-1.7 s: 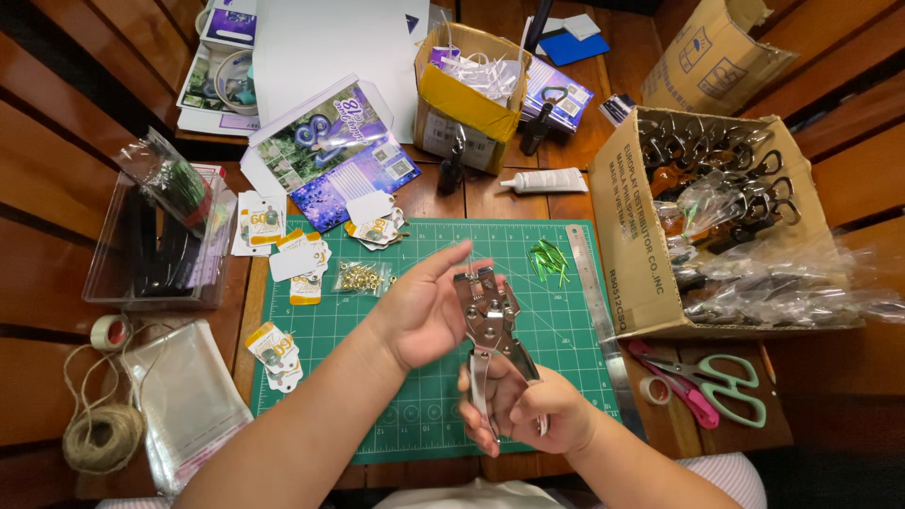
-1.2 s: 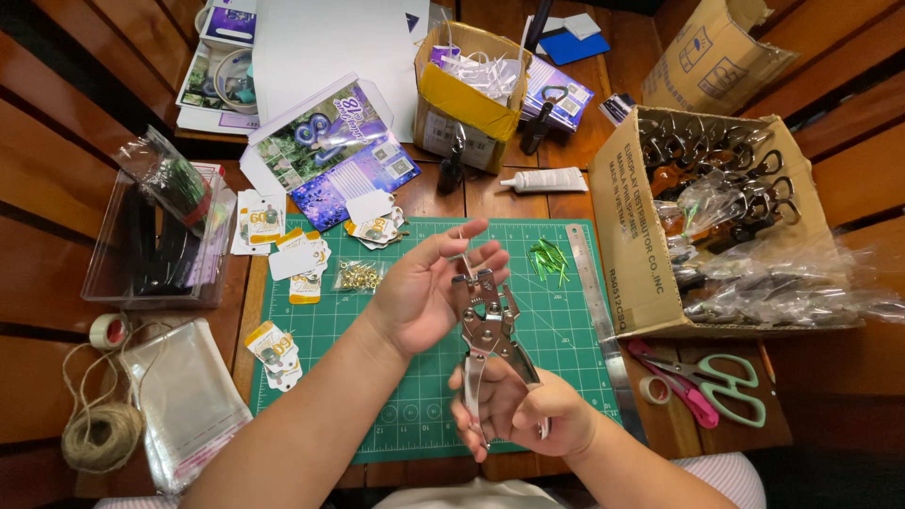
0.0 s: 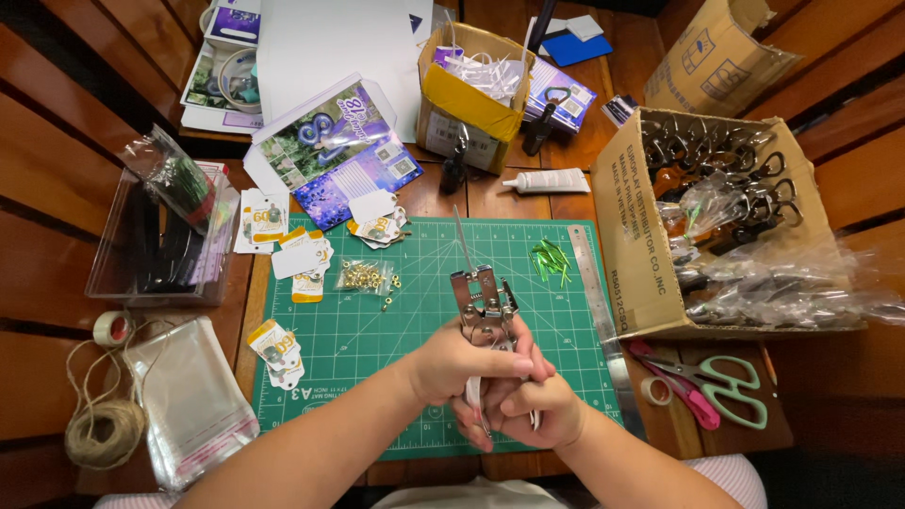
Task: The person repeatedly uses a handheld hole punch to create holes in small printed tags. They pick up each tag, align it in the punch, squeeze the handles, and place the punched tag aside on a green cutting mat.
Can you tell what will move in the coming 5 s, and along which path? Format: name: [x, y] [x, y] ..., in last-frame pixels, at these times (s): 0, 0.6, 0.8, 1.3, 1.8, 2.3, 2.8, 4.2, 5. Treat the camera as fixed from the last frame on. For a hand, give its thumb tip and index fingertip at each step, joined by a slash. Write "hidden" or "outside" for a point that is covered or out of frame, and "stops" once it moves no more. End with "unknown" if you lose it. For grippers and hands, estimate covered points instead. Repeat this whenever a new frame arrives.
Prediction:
metal hole punch pliers: [488, 328] [479, 325] [469, 333] [477, 342] [509, 364] [516, 334] [513, 337] stops
white and yellow printed tag: [462, 243] [454, 245] [443, 262] [449, 265] [419, 271] [408, 273] [282, 226] [297, 242] [297, 242]
left hand: [531, 366]/[522, 364] [426, 259]/[481, 274] [436, 243]/[452, 243] [449, 264]/[460, 248] [402, 278]/[431, 228] [386, 285]/[423, 228] [277, 226]/[283, 240] [281, 345]/[257, 325] [277, 328]/[267, 320]
right hand: [502, 409]/[458, 353] [509, 413]/[457, 384] [506, 413]/[448, 386] [520, 410]/[441, 364] [549, 428]/[487, 371] [533, 382]/[535, 314] [531, 384]/[534, 315] [498, 338]/[513, 303] [409, 291]/[409, 276]

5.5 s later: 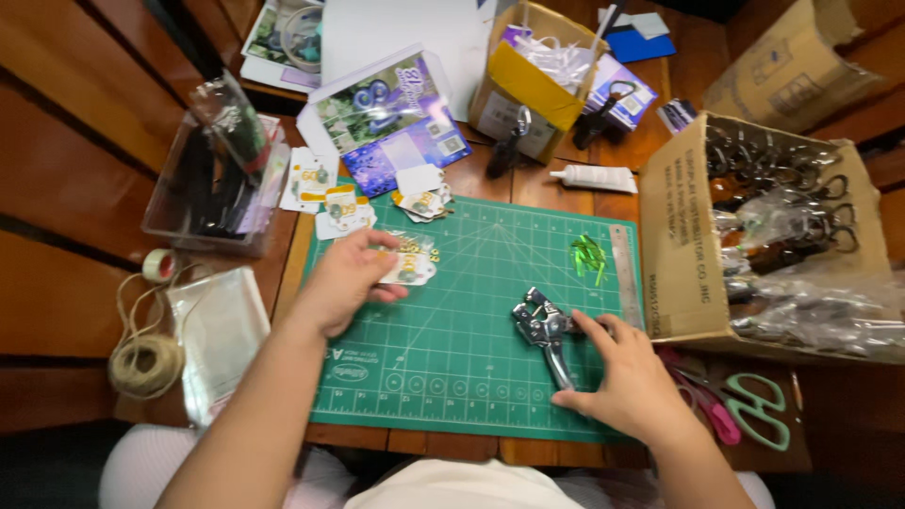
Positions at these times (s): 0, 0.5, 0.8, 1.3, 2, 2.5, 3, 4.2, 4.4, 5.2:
metal hole punch pliers: [550, 329] [559, 325] [563, 315] [620, 209] [638, 180] [636, 184] [639, 187] [644, 188] [647, 188] [656, 192]
white and yellow printed tag: [409, 264] [475, 268] [476, 264] [526, 203] [524, 185] [527, 186] [531, 195] stops
left hand: [398, 259]/[400, 249] [485, 268]/[473, 263] [471, 248]/[467, 259] [511, 182]/[508, 187] [509, 165]/[507, 171] [513, 166]/[509, 169] stops
right hand: [554, 402]/[574, 313] [577, 393]/[570, 303] [573, 352]/[587, 291] [630, 238]/[650, 177] [648, 200]/[669, 146] [633, 199]/[654, 150] [631, 205]/[650, 153] [637, 210]/[650, 157] stops

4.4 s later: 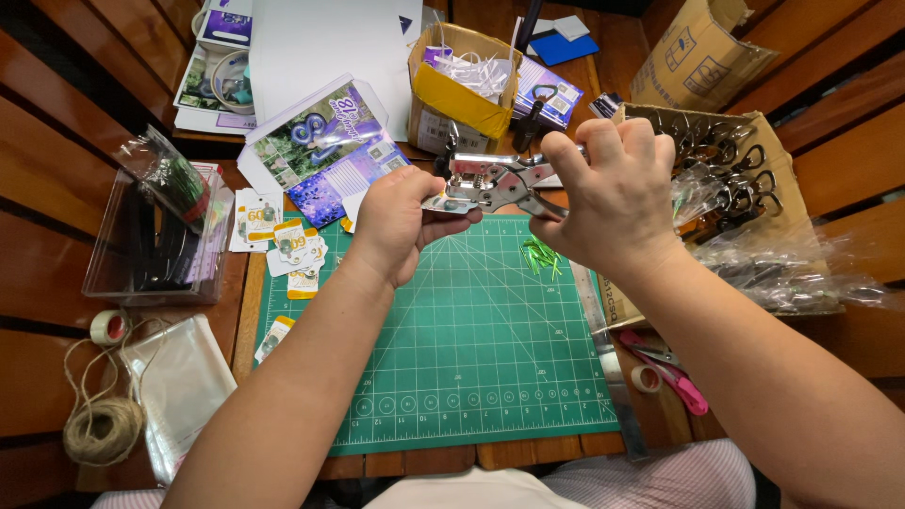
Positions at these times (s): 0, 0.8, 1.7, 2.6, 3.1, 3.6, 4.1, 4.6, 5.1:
metal hole punch pliers: [509, 184] [511, 187] [513, 190] [497, 244] [459, 326] stops
white and yellow printed tag: [450, 204] [450, 206] [445, 206] [395, 220] [332, 242] [316, 261] [319, 262] [408, 269] [420, 271]
left hand: [443, 180]/[436, 187] [442, 181]/[437, 185] [440, 183]/[436, 187] [391, 209]/[389, 211] [334, 243]/[321, 234] [322, 257]/[311, 244] [326, 255]/[320, 247] [420, 265]/[416, 252] [424, 268]/[423, 256]
right hand: [559, 199]/[555, 152] [563, 202]/[553, 158] [569, 196]/[561, 172] [515, 270]/[545, 223] [484, 357]/[507, 311] [389, 313]/[382, 299] [389, 303]/[387, 306] [433, 254]/[426, 250] [443, 255]/[440, 253]

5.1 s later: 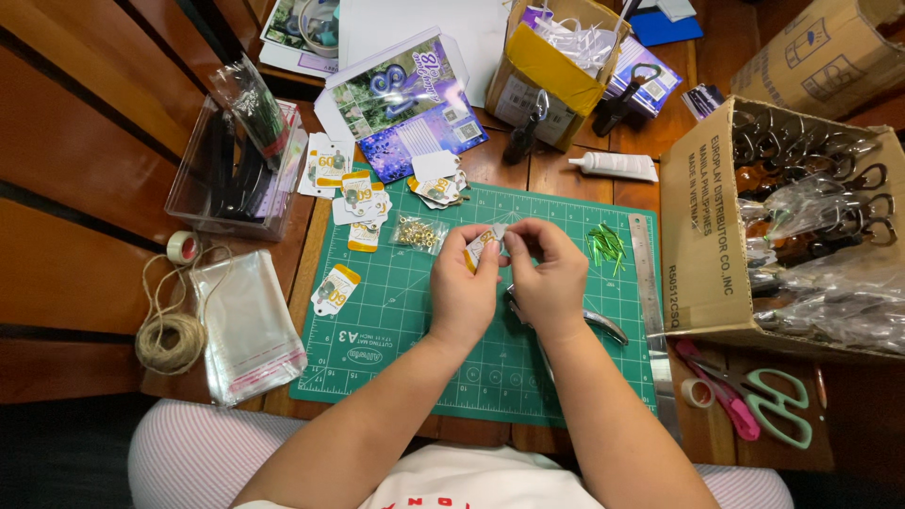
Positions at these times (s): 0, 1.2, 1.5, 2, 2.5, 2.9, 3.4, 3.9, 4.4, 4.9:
metal hole punch pliers: [587, 320] [587, 320] [562, 308] [605, 304] [652, 247] [690, 225] [695, 223] [698, 224] [698, 228] [688, 245]
white and yellow printed tag: [485, 246] [492, 246] [490, 250] [483, 243] [522, 222] [533, 198] [534, 192] [538, 193] [536, 194] [531, 193]
left hand: [490, 243]/[489, 231] [501, 246]/[495, 243] [500, 246]/[495, 251] [489, 239]/[484, 243] [523, 217]/[521, 222] [539, 193]/[533, 199] [546, 184]/[535, 191] [548, 188]/[537, 194] [545, 189]/[536, 197] [537, 145]/[537, 199]
right hand: [513, 233]/[511, 231] [556, 294]/[577, 265] [543, 381]/[575, 300] [588, 346]/[565, 305] [652, 305]/[581, 270] [689, 278]/[603, 255] [692, 270]/[601, 252] [684, 272]/[600, 253] [677, 274]/[594, 255] [653, 319]/[571, 292]

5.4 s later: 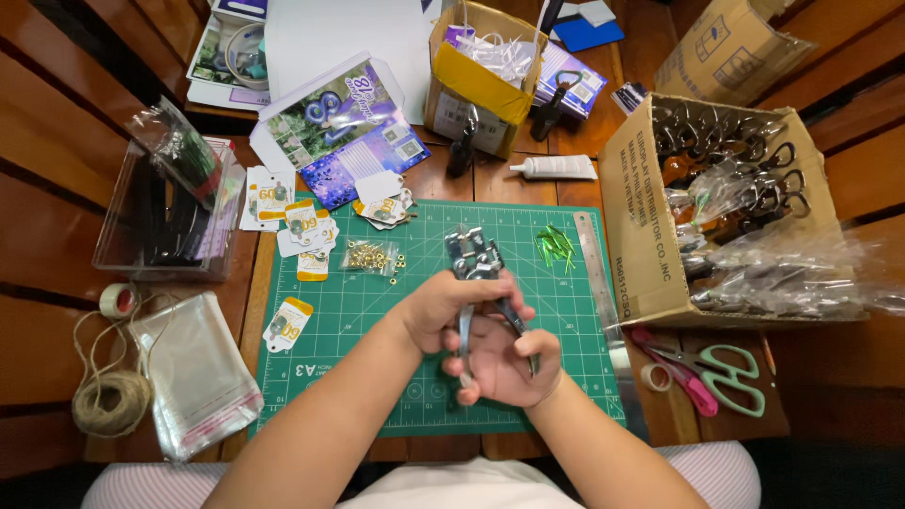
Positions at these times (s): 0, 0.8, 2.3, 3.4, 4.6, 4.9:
metal hole punch pliers: [482, 283] [484, 295] [492, 302] [490, 302] [492, 311] [496, 312]
left hand: [514, 283]/[525, 298] [517, 320]/[520, 332] [480, 222]/[482, 227] [536, 340]/[533, 341] [477, 239]/[487, 235] [478, 244]/[494, 236]
right hand: [524, 349]/[453, 325] [508, 379]/[459, 347] [519, 387]/[460, 353] [503, 385]/[471, 314] [523, 391]/[463, 367] [548, 370]/[451, 340]

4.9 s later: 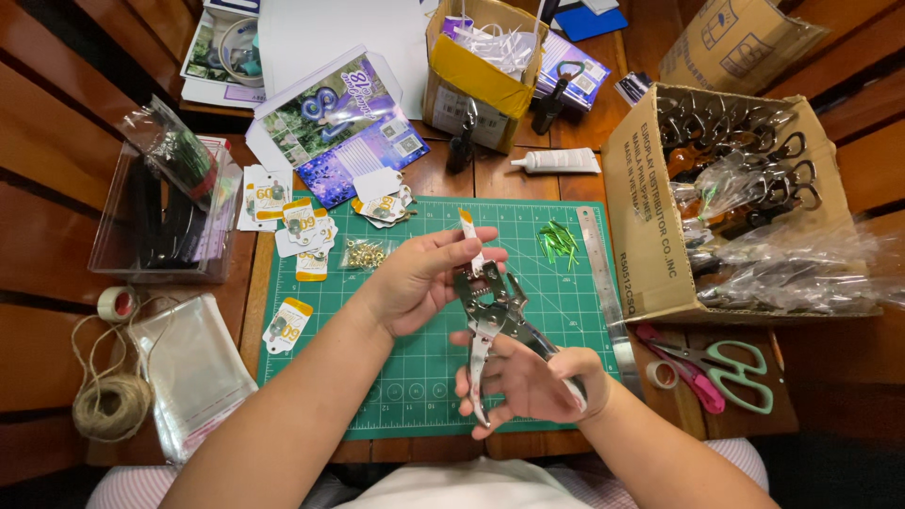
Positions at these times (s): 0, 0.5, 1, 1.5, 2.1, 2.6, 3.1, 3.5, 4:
metal hole punch pliers: [496, 317] [512, 347] [507, 316] stops
white and yellow printed tag: [471, 240] [418, 232] [411, 232] [382, 225] [285, 209] [290, 202] [450, 270] [467, 267] [318, 212]
left hand: [478, 245]/[495, 236] [415, 241]/[437, 236] [413, 240]/[430, 246] [390, 245]/[390, 238] [294, 222]/[276, 213] [303, 217]/[286, 202] [427, 287]/[446, 256] [447, 281]/[447, 215] [302, 233]/[298, 226]
right hand: [551, 374]/[452, 343] [537, 404]/[511, 320] [522, 362]/[519, 292] [518, 360]/[523, 297] [517, 358]/[526, 300] [516, 355]/[527, 302] [491, 287]/[505, 231] [479, 259]/[477, 237] [503, 300]/[504, 276]

